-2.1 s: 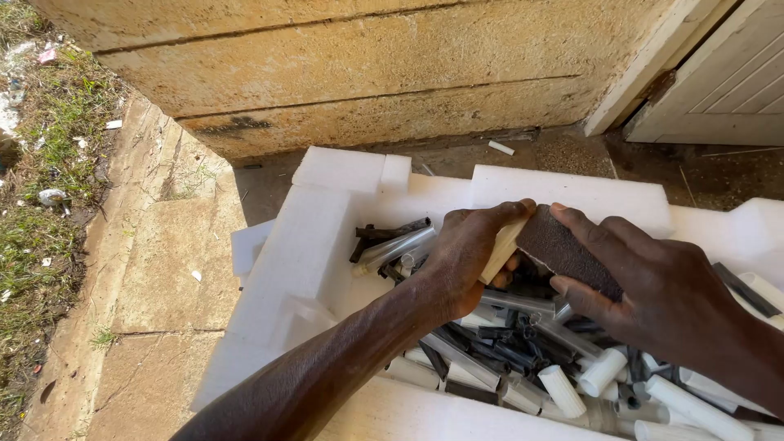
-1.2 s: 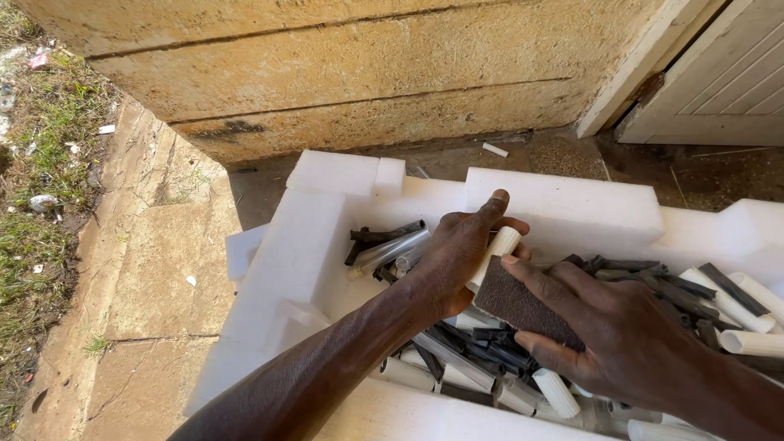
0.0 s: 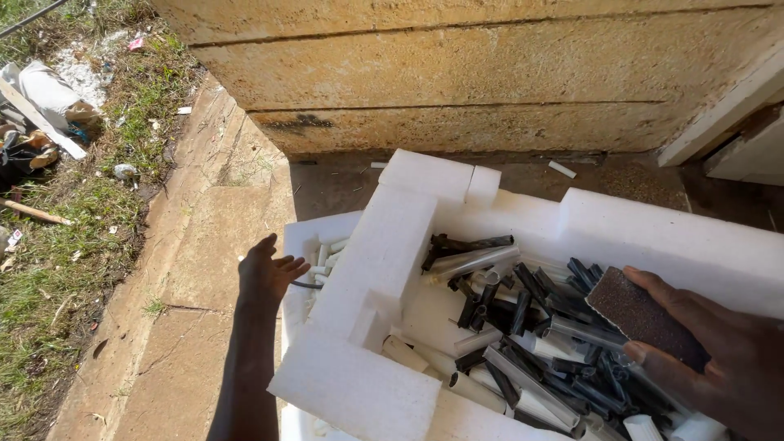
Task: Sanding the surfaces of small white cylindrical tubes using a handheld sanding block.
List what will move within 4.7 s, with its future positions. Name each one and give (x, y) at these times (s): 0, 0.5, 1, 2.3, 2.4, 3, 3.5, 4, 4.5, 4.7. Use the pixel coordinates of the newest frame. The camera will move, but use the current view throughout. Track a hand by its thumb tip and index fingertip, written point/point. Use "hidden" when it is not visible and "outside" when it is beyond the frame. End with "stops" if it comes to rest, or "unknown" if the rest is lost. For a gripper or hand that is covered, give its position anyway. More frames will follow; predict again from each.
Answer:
dark brown sanding block: (644, 318) (682, 304) (672, 304) (697, 274) (691, 277) (688, 279) (686, 277) (705, 263) (695, 266) (661, 334)
white ribbed tube: hidden hidden hidden hidden hidden (491, 291) (585, 282) (654, 232) (615, 269) (632, 262)
cream ribbed tube: hidden hidden hidden hidden hidden (488, 272) (566, 264) (601, 249) (576, 294) (580, 279)
left hand: (276, 238)/(277, 249) (494, 264)/(485, 284) (518, 355)/(519, 352) (482, 337)/(463, 310) (474, 326)/(477, 291) (473, 306)/(492, 261) (595, 324)/(579, 287) (685, 245)/(685, 205) (637, 317)/(624, 237) (626, 315)/(642, 246)
right hand: (637, 349)/(630, 266) (667, 343)/(675, 255) (659, 342)/(663, 253) (682, 305)/(694, 229) (677, 308)/(691, 231) (674, 310)/(686, 234) (671, 307)/(685, 230) (688, 291)/(695, 225) (683, 294)/(681, 228) (647, 378)/(639, 279)

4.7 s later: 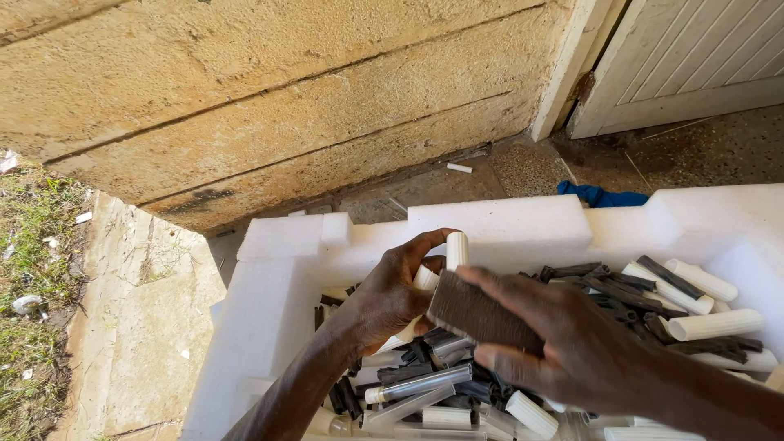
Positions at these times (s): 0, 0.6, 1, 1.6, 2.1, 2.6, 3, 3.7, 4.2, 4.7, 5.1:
dark brown sanding block: (481, 314) (509, 247) (503, 266) (506, 262) (497, 306) (512, 257) (516, 252) (512, 259) (494, 299) (509, 266) (500, 295)
white ribbed tube: (457, 255) (459, 281) (450, 276) (452, 274) (460, 262) (461, 278) (466, 278) (456, 270) (454, 261) (463, 286) (455, 261)
cream ribbed tube: (423, 284) (417, 291) (411, 288) (413, 285) (423, 286) (426, 288) (431, 292) (425, 281) (426, 288) (435, 298) (429, 286)
left hand: (462, 304)/(465, 237) (462, 320)/(479, 257) (453, 308)/(456, 241) (462, 305)/(463, 243) (468, 327)/(478, 266) (466, 320)/(472, 247) (472, 322)/(467, 239) (463, 314)/(465, 235) (463, 323)/(467, 248) (457, 330)/(467, 246) (476, 319)/(475, 262)
right hand: (479, 358)/(457, 270) (504, 288)/(484, 220) (501, 297)/(478, 228) (503, 291)/(481, 229) (498, 346)/(467, 266) (508, 288)/(487, 224) (513, 284)/(493, 215) (507, 302)/(485, 228) (500, 328)/(474, 255) (509, 304)/(489, 224) (498, 337)/(475, 261)

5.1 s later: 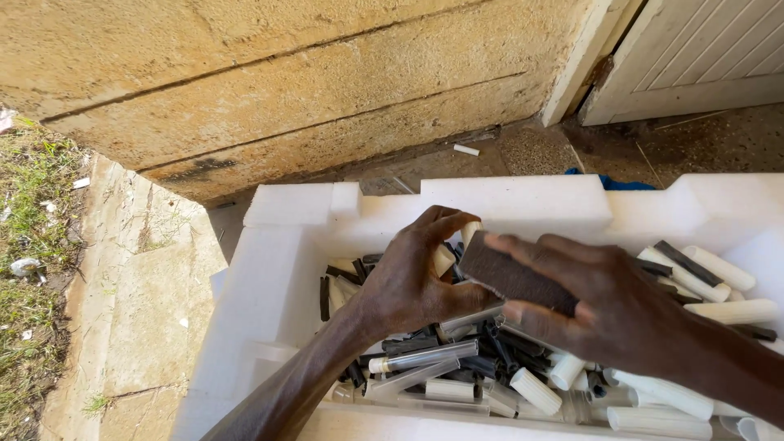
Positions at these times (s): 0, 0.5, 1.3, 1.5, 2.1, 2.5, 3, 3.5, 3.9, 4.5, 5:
dark brown sanding block: (514, 273) (531, 237) (528, 257) (532, 263) (531, 263) (527, 256) (537, 237) (509, 249) (481, 296) (495, 255) (477, 297)
white ribbed tube: (470, 235) (468, 255) (215, 123) hidden hidden hidden hidden hidden hidden hidden hidden
cream ribbed tube: (442, 260) (441, 260) (191, 194) (85, 288) (150, 242) (191, 213) (443, 232) (443, 255) (446, 256) (436, 258) (442, 256)
left hand: (489, 294)/(491, 237) (468, 296)/(477, 225) (258, 165)/(232, 107) (30, 221)/(66, 221) (233, 298)/(221, 320) (192, 201)/(206, 179) (452, 194)/(455, 208) (444, 224)/(470, 224) (443, 218)/(470, 220) (440, 230)/(460, 219) (444, 229)/(455, 214)
right hand: (510, 315)/(490, 237) (524, 269)/(510, 199) (526, 288)/(506, 216) (529, 289)/(505, 224) (526, 289)/(506, 226) (523, 289)/(506, 218) (523, 270)/(518, 195) (499, 289)/(495, 204) (477, 337)/(462, 257) (490, 294)/(482, 211) (476, 336)/(455, 260)

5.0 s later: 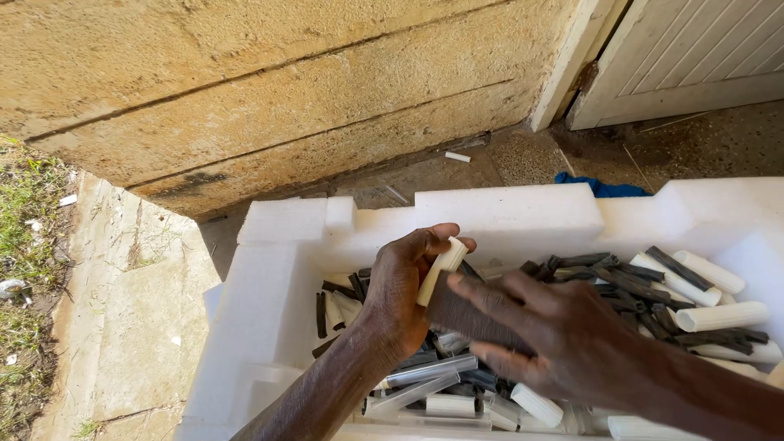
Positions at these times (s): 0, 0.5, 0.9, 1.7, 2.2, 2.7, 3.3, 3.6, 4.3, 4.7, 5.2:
dark brown sanding block: (478, 312) (501, 259) (487, 293) (492, 278) (504, 267) (522, 257) (536, 250) (522, 255) (521, 249) (506, 268) (484, 298)
cream ribbed tube: (441, 271) (443, 276) (443, 270) (445, 286) (445, 270) (165, 164) hidden hidden hidden hidden hidden
off-white ribbed tube: (390, 327) (390, 327) (390, 327) (390, 327) (390, 327) (390, 327) (390, 327) (390, 327) (385, 324) (455, 252) (456, 246)
left hand: (441, 244)/(452, 228) (439, 246)/(462, 233) (446, 234)/(463, 230) (439, 220)/(479, 228) (441, 227)/(466, 221) (147, 134)/(162, 117) (265, 336)/(255, 321) (152, 275)/(164, 270) (412, 321)/(427, 292) (470, 212)/(469, 244) (456, 213)/(481, 224)
right hand: (478, 352)/(455, 276) (496, 296)/(486, 214) (485, 333)/(468, 253) (485, 314)/(476, 234) (498, 299)/(489, 223) (517, 287)/(507, 219) (527, 277)/(516, 214) (520, 283)/(509, 221) (512, 280)/(505, 213) (495, 304)/(486, 226) (481, 339)/(467, 258)

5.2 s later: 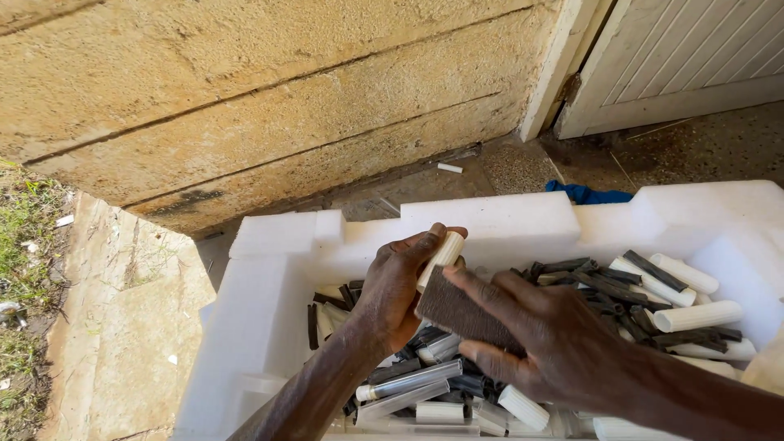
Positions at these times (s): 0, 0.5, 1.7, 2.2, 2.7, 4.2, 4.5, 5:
dark brown sanding block: (468, 309) (495, 260) (477, 318) (501, 260) (481, 317) (514, 248) (513, 275) (515, 263)
off-white ribbed tube: (441, 258) (436, 264) (444, 263) (450, 274) (454, 260) (441, 272) (131, 187) (245, 355)
left hand: (440, 226)/(465, 236) (441, 224)/(460, 244) (452, 224)/(457, 256) (450, 228)/(469, 258) (449, 221)/(473, 237) (449, 227)/(465, 260) (89, 144)/(148, 136) (257, 344)/(244, 349)
right hand: (468, 349)/(450, 270) (490, 293)/(481, 222) (479, 357)/(451, 278) (502, 293)/(486, 220) (486, 353)/(459, 275) (511, 284)/(497, 208) (514, 310)/(493, 236) (513, 293)/(492, 232)

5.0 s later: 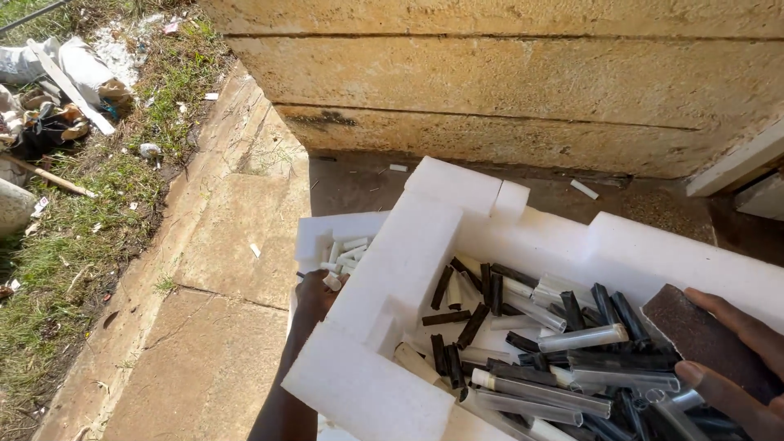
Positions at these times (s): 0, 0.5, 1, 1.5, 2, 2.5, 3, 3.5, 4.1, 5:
dark brown sanding block: (706, 341) (767, 318) outside outside (775, 306) (774, 310) (728, 334) (742, 344) (710, 371) (745, 340)
short white ribbed tube: hidden hidden hidden outside outside (655, 399) (656, 306) (661, 318) (656, 291) (692, 361)
left hand: (348, 277)/(332, 275) (411, 138)/(421, 140) outside (517, 320)/(526, 327) outside/(662, 437) (679, 416)/(706, 390) (704, 348)/(698, 295) (693, 356)/(696, 306) (673, 319)/(688, 284) (739, 410)/(748, 353)
right hand: (686, 370)/(687, 293) (735, 350)/(760, 267) outside (767, 338)/outside (747, 338)/(773, 255) (745, 339)/(776, 257) (711, 370)/(716, 284) (721, 377)/(722, 287) (682, 417)/(713, 304) (731, 374)/(723, 291)

